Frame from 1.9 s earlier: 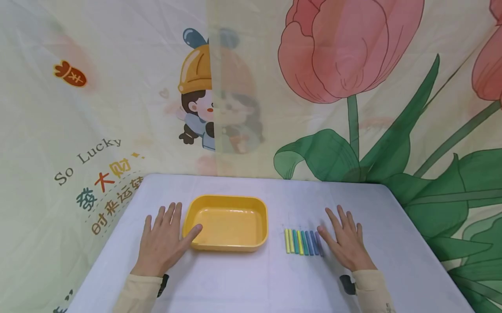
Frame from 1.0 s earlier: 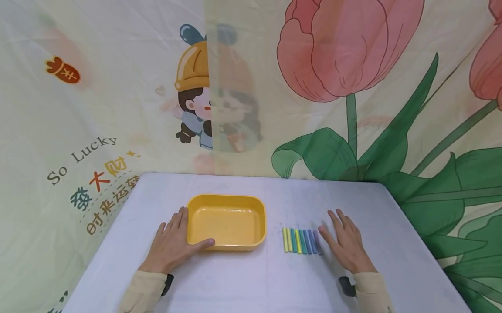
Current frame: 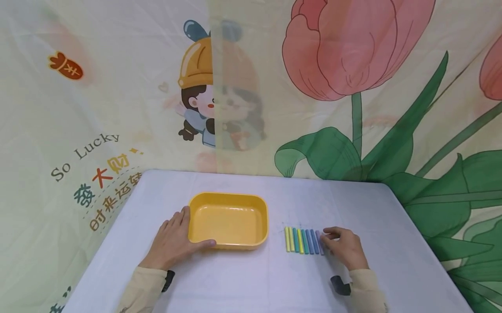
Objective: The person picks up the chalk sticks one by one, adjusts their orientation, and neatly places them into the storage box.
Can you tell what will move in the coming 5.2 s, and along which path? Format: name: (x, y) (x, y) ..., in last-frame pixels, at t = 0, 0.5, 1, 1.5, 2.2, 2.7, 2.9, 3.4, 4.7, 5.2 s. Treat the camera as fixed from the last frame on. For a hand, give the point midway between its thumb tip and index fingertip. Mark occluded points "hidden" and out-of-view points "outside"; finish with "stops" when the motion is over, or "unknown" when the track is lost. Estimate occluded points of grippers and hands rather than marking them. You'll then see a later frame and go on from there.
purple chalk stick: (320, 243) (320, 243) (319, 241) (319, 241) (315, 236) (306, 229) (300, 230) (278, 225) (225, 215) (213, 216)
right hand: (322, 237) (319, 240) (319, 239) (319, 239) (315, 233) (305, 225) (299, 225) (276, 221) (222, 211) (210, 213)

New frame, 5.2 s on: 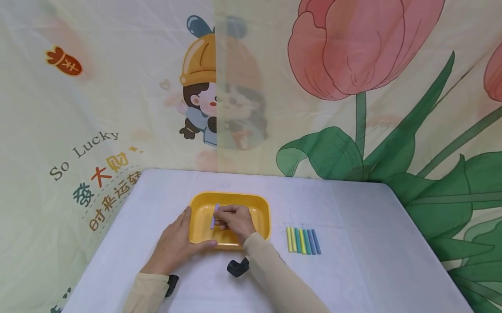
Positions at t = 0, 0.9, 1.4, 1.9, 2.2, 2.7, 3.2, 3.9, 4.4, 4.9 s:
right hand: (213, 213) (209, 220) (209, 221) (210, 223) (216, 223) (232, 223) (244, 220) (277, 215) (308, 218) (318, 236)

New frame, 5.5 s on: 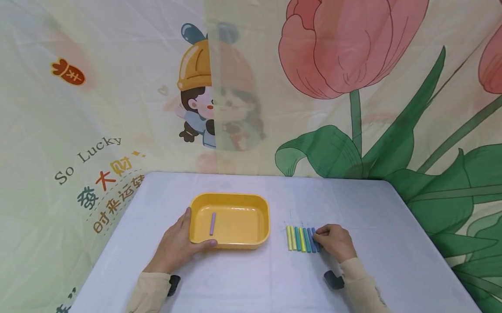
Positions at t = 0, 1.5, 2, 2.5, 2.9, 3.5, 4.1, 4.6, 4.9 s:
blue chalk stick: (315, 239) (311, 234) (300, 229) (282, 224) (272, 219) (254, 215) (233, 213) (225, 214) (222, 215)
right hand: (316, 238) (311, 232) (299, 226) (281, 220) (270, 216) (251, 211) (232, 209) (224, 210) (220, 211)

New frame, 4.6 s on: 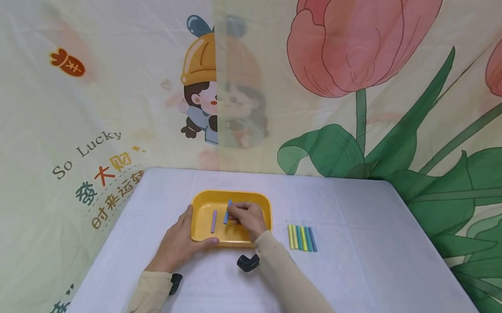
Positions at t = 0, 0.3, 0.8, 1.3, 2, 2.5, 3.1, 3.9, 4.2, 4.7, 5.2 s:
blue chalk stick: (227, 212) (224, 213) (220, 220) stops
right hand: (226, 208) (222, 209) (217, 217) (217, 220) (218, 222) (229, 221) (241, 217) (269, 215) (283, 217) (306, 223) (312, 236)

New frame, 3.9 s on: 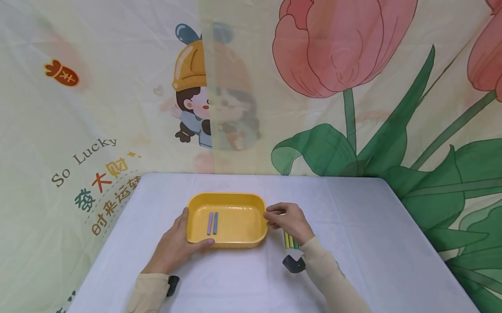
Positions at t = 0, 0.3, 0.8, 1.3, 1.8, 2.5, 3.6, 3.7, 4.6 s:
blue chalk stick: (308, 238) (308, 238) (308, 238) (308, 238) (308, 238) (307, 237) (305, 235) (302, 234) (266, 215)
right hand: (263, 215) (276, 216) (300, 222) (306, 234) (307, 237) (306, 236) (304, 232) (302, 231) (264, 211)

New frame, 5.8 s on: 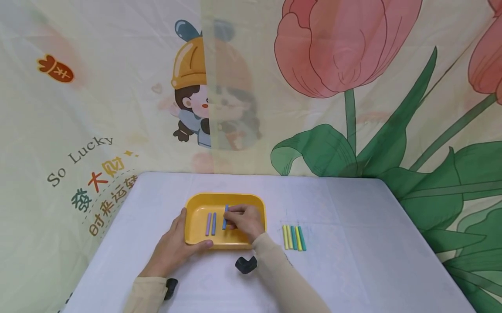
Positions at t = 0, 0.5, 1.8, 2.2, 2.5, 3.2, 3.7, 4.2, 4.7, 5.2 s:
right hand: (223, 213) (217, 218) (219, 225) (225, 224) (235, 222) (268, 220) (298, 225) (303, 234) stops

